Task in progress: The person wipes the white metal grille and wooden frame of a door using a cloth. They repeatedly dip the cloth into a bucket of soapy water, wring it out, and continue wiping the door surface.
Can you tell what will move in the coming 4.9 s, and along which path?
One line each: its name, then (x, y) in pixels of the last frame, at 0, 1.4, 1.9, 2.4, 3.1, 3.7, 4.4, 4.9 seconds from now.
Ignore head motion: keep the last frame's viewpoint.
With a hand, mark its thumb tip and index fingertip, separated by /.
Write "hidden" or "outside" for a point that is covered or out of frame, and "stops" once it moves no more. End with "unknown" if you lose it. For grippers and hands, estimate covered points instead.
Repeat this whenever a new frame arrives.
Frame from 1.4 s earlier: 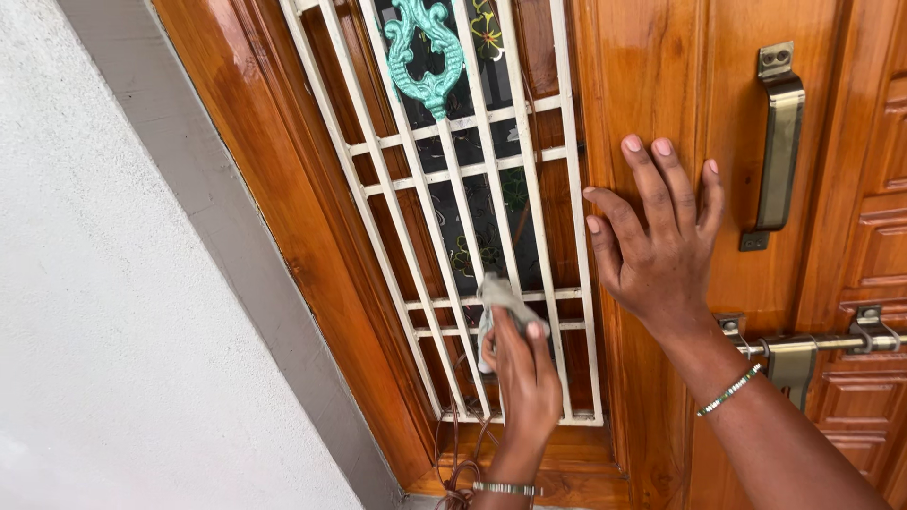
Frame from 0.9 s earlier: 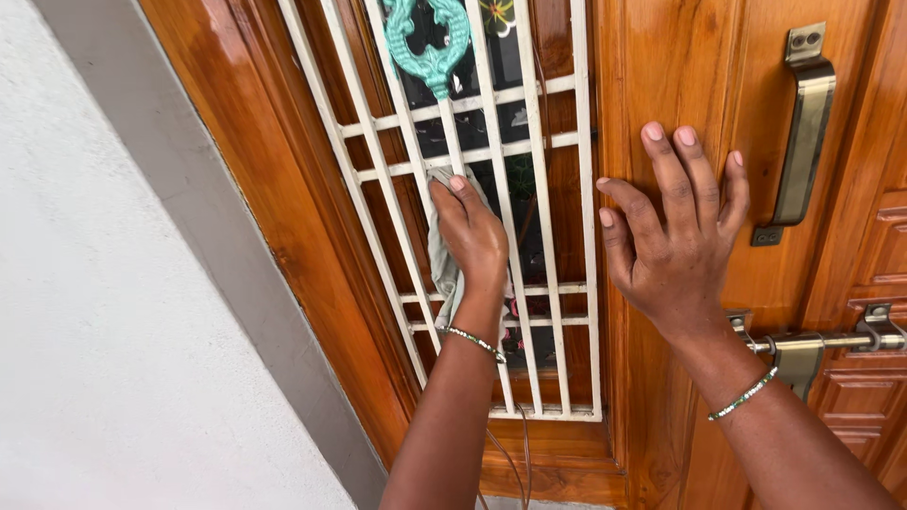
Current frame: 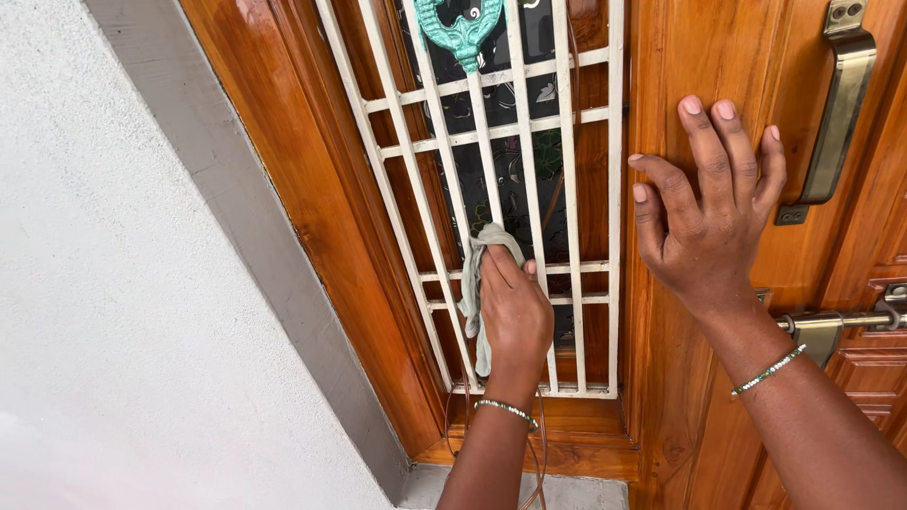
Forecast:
pale grey-green cloth: (480, 283) (471, 274) (447, 302) (400, 253) (442, 313) (447, 346) (456, 356) (462, 342)
left hand: (528, 261)/(497, 242) (444, 178)/(459, 173) (480, 265)/(467, 256) (412, 170)/(409, 177) (434, 240)/(441, 256) (467, 302)/(430, 287) (453, 336)/(431, 299) (475, 334)/(455, 338)
right hand: (641, 185)/(637, 171) (642, 186)/(636, 178) (646, 189)/(638, 182) (641, 190)/(633, 181) (635, 191)/(629, 188) stops

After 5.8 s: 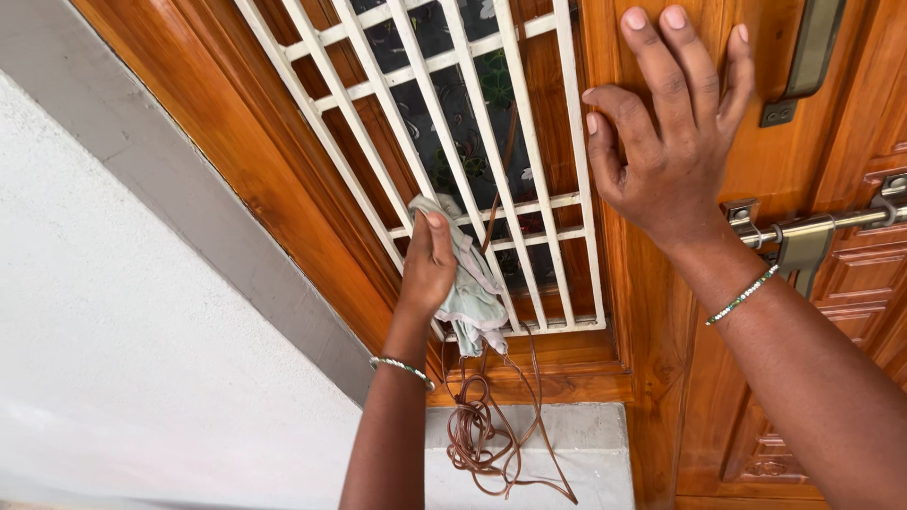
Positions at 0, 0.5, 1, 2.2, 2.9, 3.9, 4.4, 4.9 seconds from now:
pale grey-green cloth: (468, 280) (458, 289) (427, 225) (499, 280) (499, 280) (521, 277) (533, 268) (545, 274)
left hand: (441, 213)/(424, 202) (488, 285)/(443, 271) (443, 219)/(430, 197) (475, 177)/(454, 194) (499, 243)/(458, 231) (515, 230)/(482, 212) (596, 301)/(524, 253) (485, 184)/(520, 202)
right hand: (601, 115)/(595, 110) (605, 111)/(599, 111) (611, 112)/(606, 110) (607, 128)/(597, 129) (606, 126)/(596, 132) (595, 134)/(588, 145) (595, 135)/(590, 141) (602, 128)/(598, 137)

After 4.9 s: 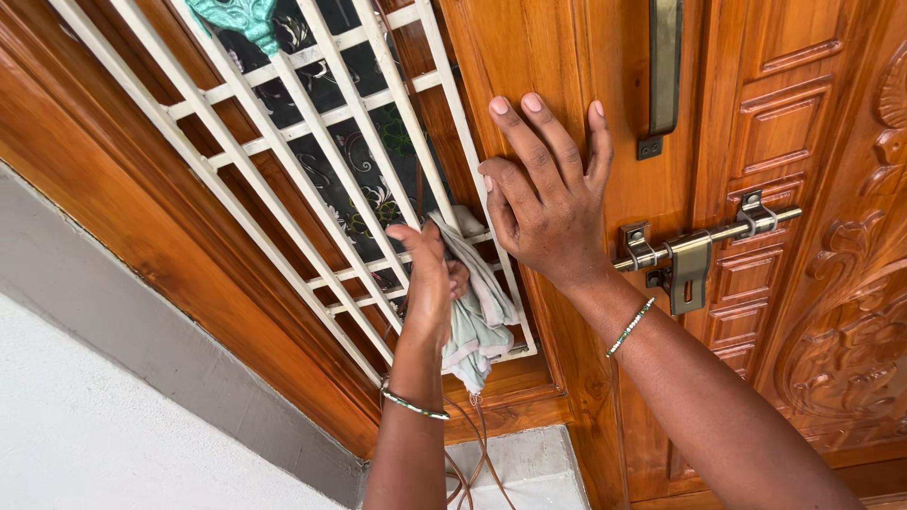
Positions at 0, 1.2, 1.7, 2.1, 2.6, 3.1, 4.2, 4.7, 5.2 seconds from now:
pale grey-green cloth: (475, 309) (488, 286) outside outside outside hidden outside outside outside
left hand: (403, 229)/(444, 242) (557, 313)/(498, 270) outside/(363, 472) outside outside outside outside outside outside
right hand: (494, 170)/(491, 179) (508, 176)/(505, 183) (497, 314)/(497, 303) outside outside outside outside outside outside

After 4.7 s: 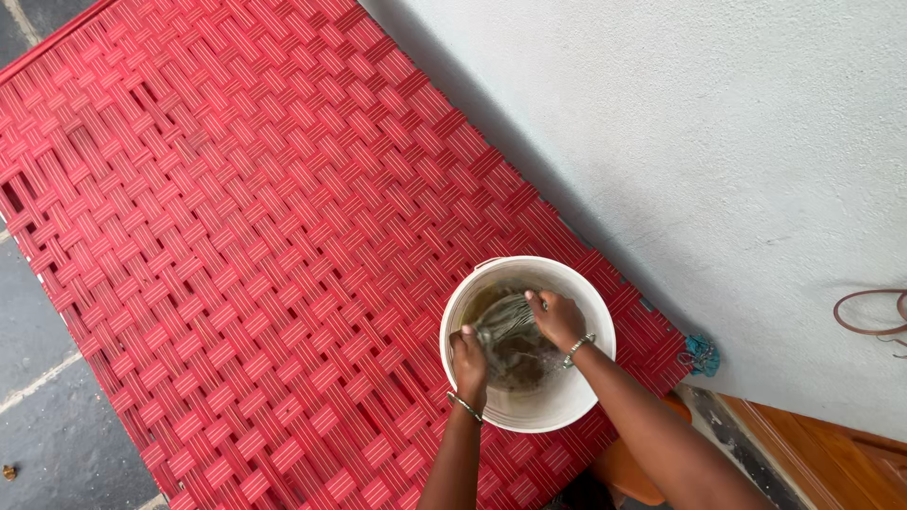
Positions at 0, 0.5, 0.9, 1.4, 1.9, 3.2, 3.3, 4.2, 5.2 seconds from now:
pale grey-green cloth: (507, 333) (518, 329) (526, 326) (515, 324) (515, 349) (526, 349) (526, 348) (526, 360) hidden
left hand: (466, 325)/(474, 330) (493, 332)/(478, 326) (501, 334)/(485, 305) (494, 309)/(514, 312) (487, 323)/(502, 324) (550, 364)/(553, 364) (554, 365)/(545, 371) (538, 371)/(534, 370) (541, 367)/(523, 361)
right hand: (529, 296)/(543, 316) (501, 336)/(490, 321) (541, 312)/(530, 322) (505, 310)/(511, 325) (537, 345)/(537, 325) (517, 352)/(489, 322) (509, 349)/(487, 326) (540, 338)/(519, 304) (517, 310)/(519, 302)

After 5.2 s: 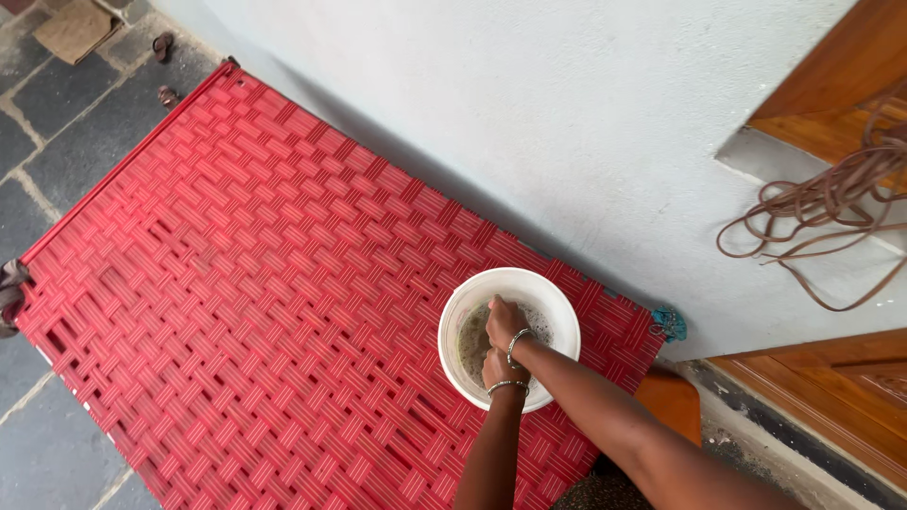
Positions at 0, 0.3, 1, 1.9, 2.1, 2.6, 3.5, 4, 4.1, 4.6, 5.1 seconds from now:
left hand: (523, 351)/(510, 352) (514, 366)/(496, 344) (881, 362)/(838, 363) outside unknown
right hand: (494, 312)/(494, 306) (489, 322)/(491, 315) outside unknown

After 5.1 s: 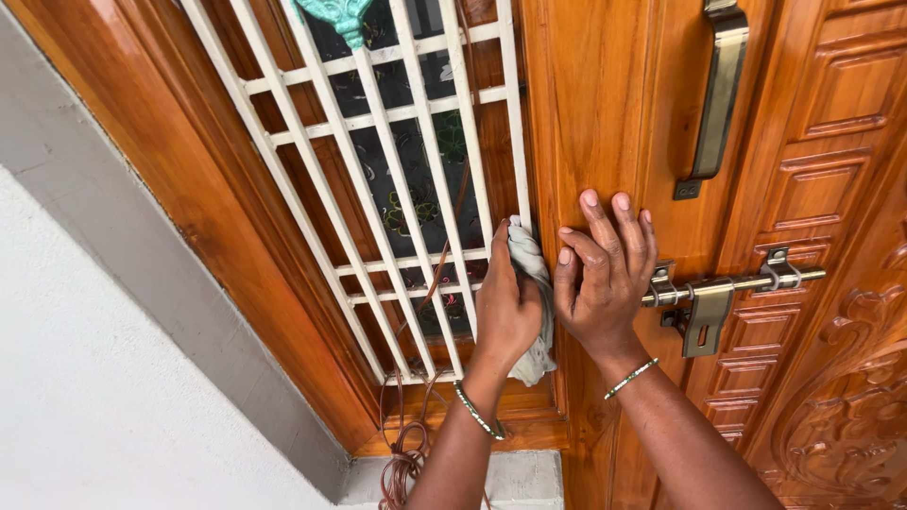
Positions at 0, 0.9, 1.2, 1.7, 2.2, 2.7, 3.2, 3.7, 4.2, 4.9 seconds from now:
pale grey-green cloth: (530, 305) (533, 335) (516, 382) (489, 442) (533, 467) (480, 376) stops
left hand: (523, 277)/(498, 212) (529, 336)/(505, 264) (508, 371)/(490, 334) (468, 437)/(434, 369) (454, 429)/(464, 400) (416, 331)/(396, 325) (423, 333)/(414, 319) (418, 333)/(417, 332) stops
right hand: (569, 243)/(566, 232) (566, 244)/(563, 236) (566, 246)/(561, 241) (516, 481)/(532, 443) (611, 438)/(591, 417) (478, 341)/(472, 289) (473, 323)/(478, 267) (507, 310)/(484, 271) (476, 328)/(481, 266) (461, 320)/(472, 262)

